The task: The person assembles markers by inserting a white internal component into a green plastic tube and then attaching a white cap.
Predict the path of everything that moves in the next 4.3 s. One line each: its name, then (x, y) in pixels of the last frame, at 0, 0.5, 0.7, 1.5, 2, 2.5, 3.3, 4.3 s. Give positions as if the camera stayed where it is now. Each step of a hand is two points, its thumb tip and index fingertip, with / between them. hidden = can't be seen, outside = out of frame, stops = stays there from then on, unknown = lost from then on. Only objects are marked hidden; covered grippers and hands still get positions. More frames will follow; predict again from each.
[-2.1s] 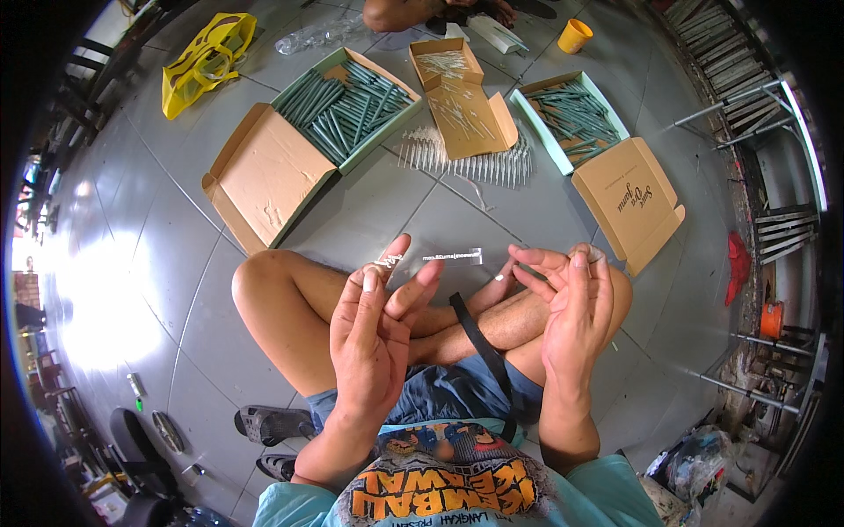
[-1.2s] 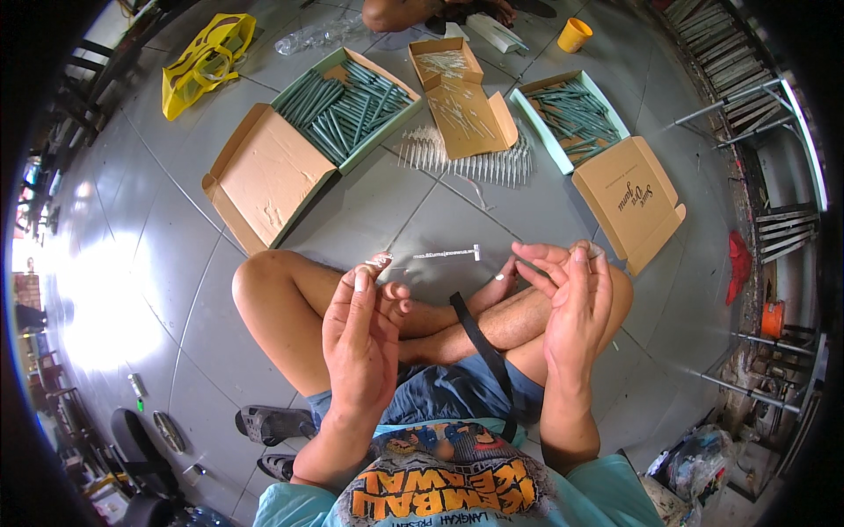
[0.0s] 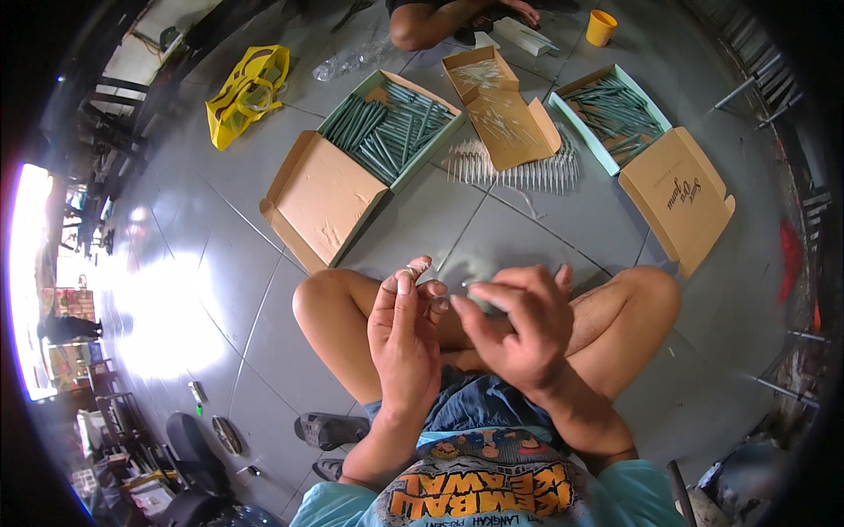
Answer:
clear sticker strip with white lettering: (422, 275) (431, 265) (435, 263) (447, 267) (531, 210) (525, 236) (510, 269) (499, 256)
left hand: (400, 285)/(413, 268) (405, 281)/(418, 258) (408, 282)/(422, 255) (407, 292)/(411, 264) (337, 250)/(330, 234) (474, 256)/(469, 242) (496, 252)/(488, 245) (493, 267)/(482, 253)
right hand: (473, 291)/(486, 281) (446, 283)/(460, 274) (449, 279)/(464, 274) (468, 258)/(487, 244) (536, 232)/(552, 191) (546, 247)/(560, 192) (530, 272)/(543, 217) (537, 253)/(531, 222)

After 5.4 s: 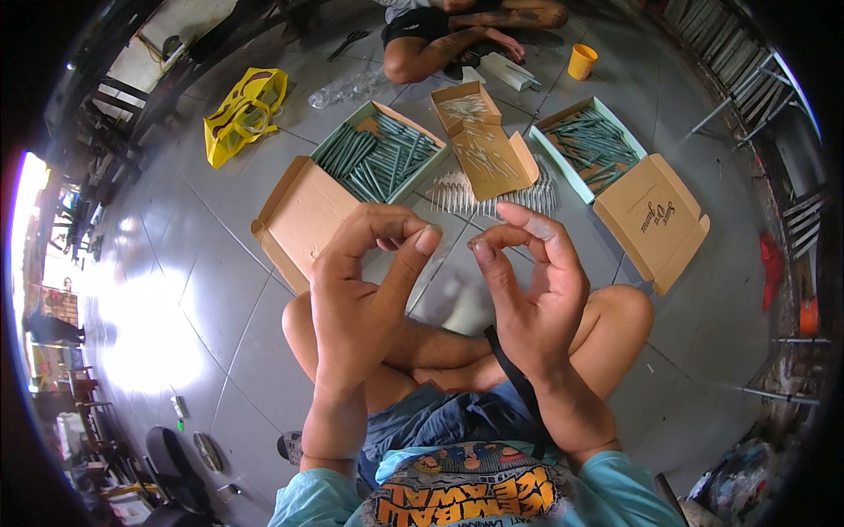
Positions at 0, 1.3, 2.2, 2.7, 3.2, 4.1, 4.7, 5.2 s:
clear sticker strip with white lettering: (452, 246) (454, 249) (453, 223) (483, 235) (485, 231) (481, 244) (487, 233) (482, 223)
left hand: (432, 241)/(419, 234) (440, 253)/(431, 244) (437, 227)/(426, 215) (399, 224)/(372, 187) (462, 283)/(435, 209) (490, 272)/(449, 200) (481, 273)/(447, 210) (477, 263)/(442, 220)
right hand: (474, 252)/(499, 207) (464, 262)/(467, 242) (457, 291)/(462, 220) (461, 264)/(474, 227) (544, 243)/(503, 211) (563, 233)/(511, 209) (530, 240)/(511, 202) (499, 241)/(504, 165)

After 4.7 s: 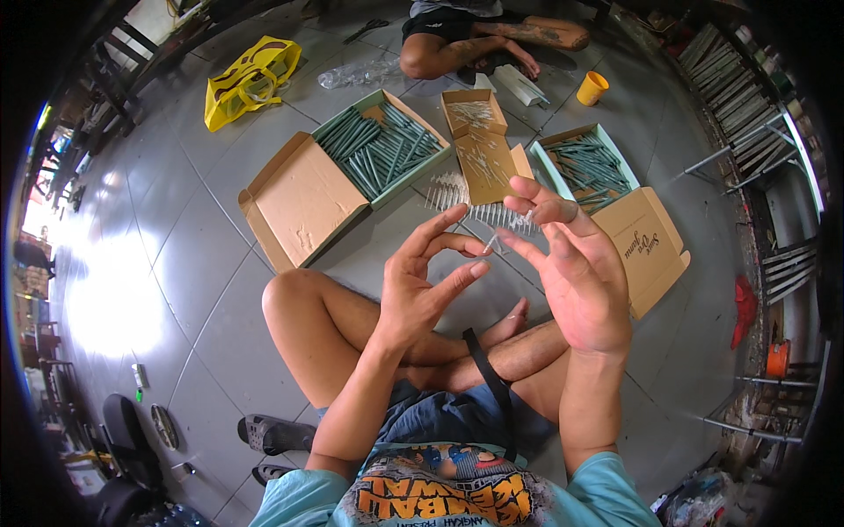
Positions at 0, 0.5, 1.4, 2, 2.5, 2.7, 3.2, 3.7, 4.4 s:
clear sticker strip with white lettering: (501, 233) (498, 223) (498, 209) (502, 207) (518, 224) (515, 241) (541, 274) (526, 261) (494, 329)
left hand: (484, 272)/(458, 206) (483, 262)/(453, 215) (479, 264)/(449, 224) (483, 268)/(460, 233) (413, 218)/(403, 209) (382, 187)/(375, 184) (386, 173)/(380, 170) (368, 161)/(362, 161) (418, 395)/(422, 396)
right hand: (551, 244)/(535, 206) (516, 241)/(536, 171) (501, 250)/(529, 157) (501, 247)/(533, 160) (517, 262)/(546, 176) (512, 279)/(535, 211) (534, 305)/(566, 242) (519, 295)/(551, 229) (487, 377)/(521, 291)

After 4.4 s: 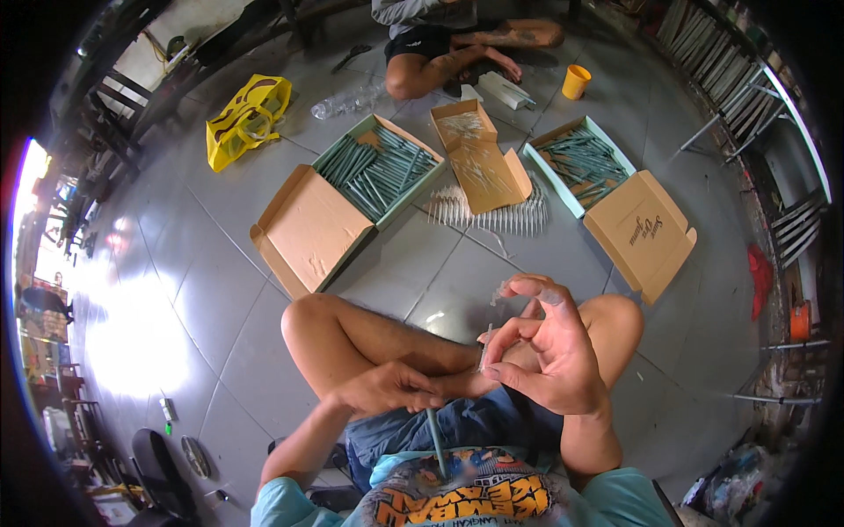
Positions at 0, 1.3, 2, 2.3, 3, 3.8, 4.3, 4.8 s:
clear sticker strip with white lettering: (491, 327) (481, 367) (481, 360) (470, 362) (465, 356) (466, 352) (478, 355) (468, 355)
green plastic pen: (435, 436) (453, 354) (436, 343) (437, 341) (462, 348) stops
left hand: (435, 400)/(440, 402) (441, 321)/(467, 322) (408, 311)/(436, 309) (412, 313)/(437, 310) (433, 308)/(475, 322) (435, 309)/(478, 326) stops
right hand: (491, 374)/(510, 287) (490, 421)/(493, 317) (483, 407)/(495, 312) (475, 409)/(484, 316) (474, 400)/(480, 304) (476, 392)/(486, 298) (486, 395)/(497, 301) (476, 398)/(484, 305)

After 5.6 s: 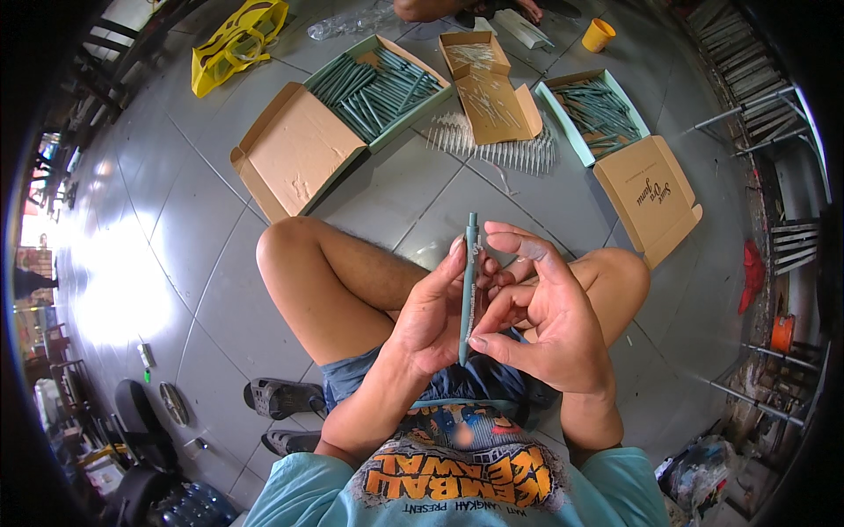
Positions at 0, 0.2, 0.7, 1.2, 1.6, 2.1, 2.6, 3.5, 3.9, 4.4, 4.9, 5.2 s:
left hand: (447, 237)/(490, 262) (441, 238)/(487, 262) (439, 239)/(490, 262) (446, 240)/(489, 262) (448, 244)/(489, 264) (446, 243)/(489, 265) (446, 241)/(490, 265) (454, 243)/(488, 247) (450, 237)/(492, 253) (455, 237)/(499, 251) stops
right hand: (481, 344)/(497, 234) (482, 345)/(497, 234) (480, 342)/(495, 234) (482, 343)/(498, 233) (483, 330)/(497, 238) (479, 335)/(496, 236) (480, 335)/(500, 235) (483, 330)/(495, 242) (483, 343)/(491, 238) (487, 330)/(494, 238) stops

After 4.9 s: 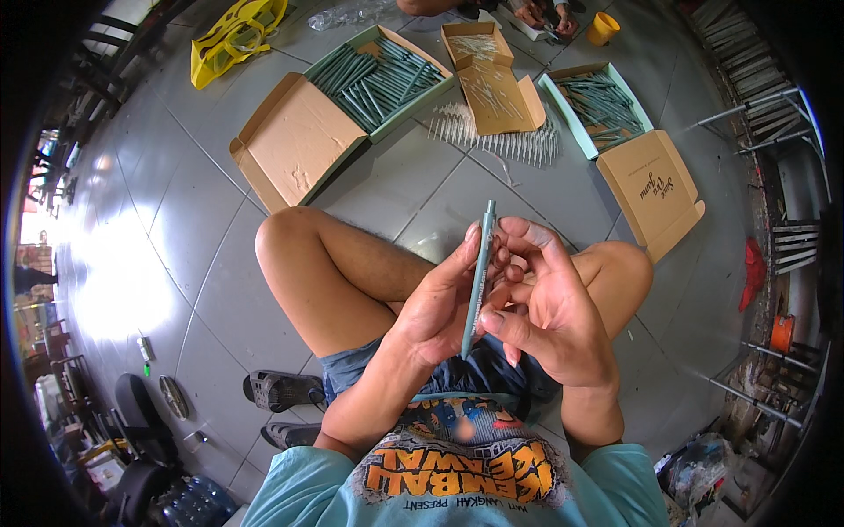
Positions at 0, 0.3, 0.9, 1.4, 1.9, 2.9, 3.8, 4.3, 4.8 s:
left hand: (461, 230)/(508, 242) (462, 231)/(504, 244) (451, 227)/(500, 238) (458, 229)/(503, 233) (458, 227)/(508, 237) (459, 224)/(507, 224) (463, 222)/(503, 225) (463, 230)/(511, 232) (457, 232)/(512, 232)
right hand: (489, 321)/(505, 226) (488, 319)/(503, 224) (490, 319)/(518, 206) (489, 330)/(503, 214) (487, 330)/(496, 220) (478, 326)/(498, 219) (477, 324)/(499, 214) (476, 326)/(500, 218) (474, 326)/(508, 215)

